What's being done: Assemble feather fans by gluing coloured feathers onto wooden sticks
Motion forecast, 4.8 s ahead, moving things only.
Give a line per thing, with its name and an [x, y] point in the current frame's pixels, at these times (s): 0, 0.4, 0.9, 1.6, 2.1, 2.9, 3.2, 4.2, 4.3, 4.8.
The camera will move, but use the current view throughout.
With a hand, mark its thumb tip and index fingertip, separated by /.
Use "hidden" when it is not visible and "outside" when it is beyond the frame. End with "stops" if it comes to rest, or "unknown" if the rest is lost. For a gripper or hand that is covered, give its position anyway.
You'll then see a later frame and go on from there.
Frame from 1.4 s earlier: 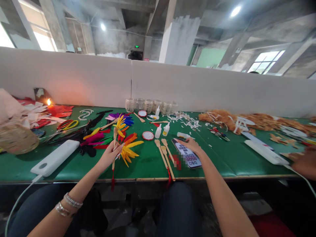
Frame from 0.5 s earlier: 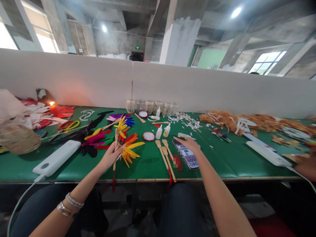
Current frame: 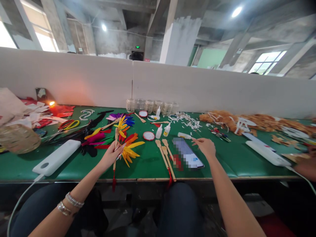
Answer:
right hand: [193, 137]/[194, 144] [191, 155]/[194, 152] [193, 146]/[197, 150] [184, 142]/[191, 145] [183, 146]/[190, 146] [188, 146]/[191, 146] [191, 144]/[194, 145] [128, 141]/[129, 147] stops

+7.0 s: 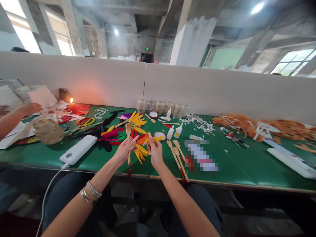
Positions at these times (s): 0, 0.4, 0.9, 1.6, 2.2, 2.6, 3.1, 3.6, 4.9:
yellow feather fan on wooden stick: [130, 128] [131, 128] [134, 130] [133, 129] [132, 128] [137, 130] [143, 135] [143, 136] [144, 137]
yellow feather: [157, 139] [158, 138] [157, 138] [157, 138] [160, 136] [169, 132] [157, 121] [154, 123] [157, 126]
left hand: [137, 140]/[130, 143] [140, 141]/[131, 145] [142, 145]/[134, 145] [142, 145]/[134, 146] [135, 140]/[131, 146] [139, 140]/[133, 148] [141, 145]/[143, 146] [140, 146]/[142, 148] [140, 147]/[137, 154]
right hand: [150, 136]/[147, 139] [151, 135]/[146, 135] [148, 136]/[144, 138] [148, 136]/[146, 144] [157, 133]/[150, 143] [160, 130]/[153, 130] [150, 121]/[149, 127] [148, 123]/[148, 129] [152, 128]/[155, 131]

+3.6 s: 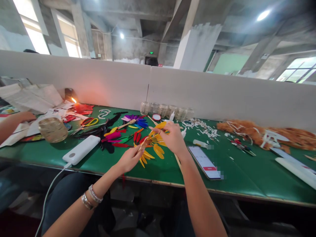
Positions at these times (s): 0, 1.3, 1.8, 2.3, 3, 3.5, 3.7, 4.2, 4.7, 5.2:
yellow feather: [159, 127] [162, 129] [164, 131] [165, 130] [158, 126] [161, 127] [158, 125] [166, 132] stops
left hand: [143, 150]/[145, 151] [144, 151]/[140, 157] [144, 151]/[141, 157] [144, 150]/[140, 157] [141, 148]/[141, 153] [141, 149]/[141, 154] [141, 148]/[138, 154] [146, 153]/[139, 159] stops
right hand: [154, 127]/[153, 132] [157, 132]/[160, 135] [156, 133]/[159, 136] [162, 131]/[164, 133] [147, 151]/[152, 154] [146, 147]/[153, 151] [155, 136]/[159, 136] [158, 137]/[159, 139] [158, 135]/[161, 141] [159, 135]/[161, 140]

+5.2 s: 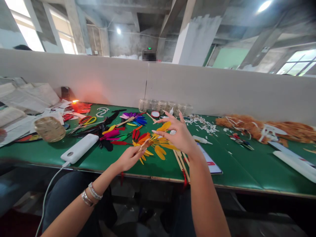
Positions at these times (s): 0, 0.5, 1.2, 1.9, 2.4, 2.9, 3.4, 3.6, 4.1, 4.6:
yellow feather fan on wooden stick: [148, 140] [148, 141] [148, 141] [149, 141] [148, 141] [148, 142] [144, 137] [143, 137] [144, 137] [141, 134]
yellow feather: [163, 128] [164, 128] [165, 130] [167, 133] [165, 130] [165, 130] [158, 123] [160, 124] [161, 127] [157, 121]
left hand: [144, 150]/[137, 156] [145, 150]/[139, 156] [145, 150]/[138, 156] [146, 151]/[139, 157] [146, 151]/[139, 157] [145, 151]/[139, 157] [140, 146]/[140, 151] stops
right hand: [156, 131]/[159, 136] [165, 140]/[164, 131] [165, 133]/[166, 128] [163, 139]/[163, 134] [159, 135]/[158, 134] [159, 133]/[163, 133] [145, 150]/[152, 154] [144, 150]/[150, 152] [143, 149]/[150, 152] [153, 140]/[156, 144]

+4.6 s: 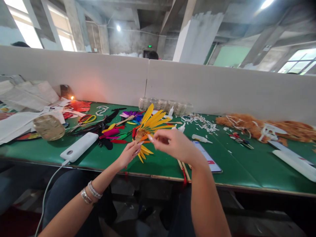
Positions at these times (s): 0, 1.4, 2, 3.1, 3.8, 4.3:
yellow feather fan on wooden stick: [141, 133] [123, 124] [132, 126] [140, 133] [123, 124] [123, 125]
yellow feather: [157, 119] [138, 113] [151, 119] [162, 129] [140, 112] [139, 114]
yellow feather: hidden [145, 150] [145, 150] [145, 150] [142, 148] [148, 145]
left hand: [143, 143]/[140, 148] [128, 131]/[123, 139] [135, 135]/[129, 143] [142, 143]/[139, 148] [129, 131]/[124, 139] [130, 133]/[128, 139]
right hand: [153, 139]/[156, 143] [170, 127]/[169, 127] [142, 137]/[139, 138] [147, 133]/[142, 130] [144, 152]/[147, 148] [149, 147]/[151, 147]

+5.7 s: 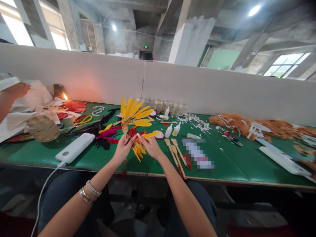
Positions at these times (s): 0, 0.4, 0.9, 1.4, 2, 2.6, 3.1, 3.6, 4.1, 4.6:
yellow feather fan on wooden stick: [126, 126] [127, 126] [126, 126] [124, 126] [126, 125] [141, 134] [145, 139] [143, 137] [141, 136] [146, 141]
yellow feather: [144, 115] [145, 115] [143, 115] [140, 115] [142, 116] [166, 134] [170, 144] [166, 139] [162, 138] [163, 150]
yellow feather: [151, 135] [150, 135] [150, 136] [153, 136] [155, 134] [200, 133] [206, 134] [205, 133] [206, 134] [174, 130]
left hand: [137, 137]/[128, 142] [137, 137]/[128, 142] [137, 136]/[128, 141] [137, 137]/[126, 141] [136, 136]/[126, 141] [146, 160]/[139, 154] [148, 160]/[136, 155] [147, 151]/[137, 153] [143, 148]/[133, 151] [140, 154]/[133, 155]
right hand: [139, 136]/[143, 145] [139, 136]/[143, 146] [139, 137]/[144, 146] [140, 136]/[145, 145] [144, 135]/[147, 145] [194, 138]/[195, 150] [202, 138]/[200, 150] [202, 133]/[199, 145] [195, 120]/[185, 114] [170, 129]/[168, 127]

